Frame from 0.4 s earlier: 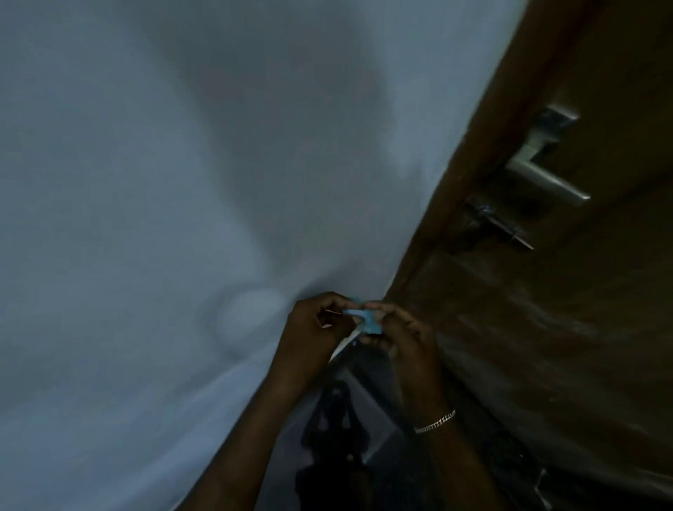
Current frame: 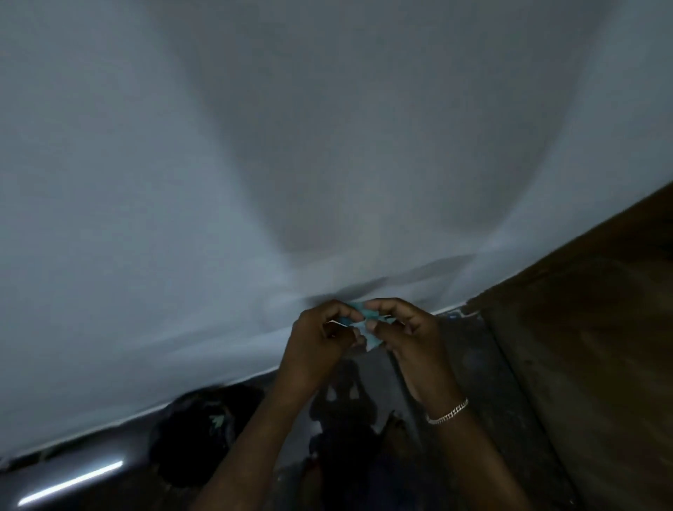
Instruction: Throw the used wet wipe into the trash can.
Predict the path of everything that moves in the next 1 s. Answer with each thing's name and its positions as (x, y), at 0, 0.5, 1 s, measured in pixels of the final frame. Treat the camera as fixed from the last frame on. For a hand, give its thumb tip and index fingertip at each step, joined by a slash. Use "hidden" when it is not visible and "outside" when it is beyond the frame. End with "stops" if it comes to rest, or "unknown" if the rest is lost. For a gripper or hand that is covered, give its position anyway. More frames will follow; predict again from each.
light blue wet wipe: (367, 322) (173, 436) (174, 449)
left hand: (354, 333)/(359, 323) (166, 457)/(156, 450) (165, 465)/(165, 458)
right hand: (369, 323)/(366, 306) (185, 438)/(169, 424) (186, 438)/(187, 429)

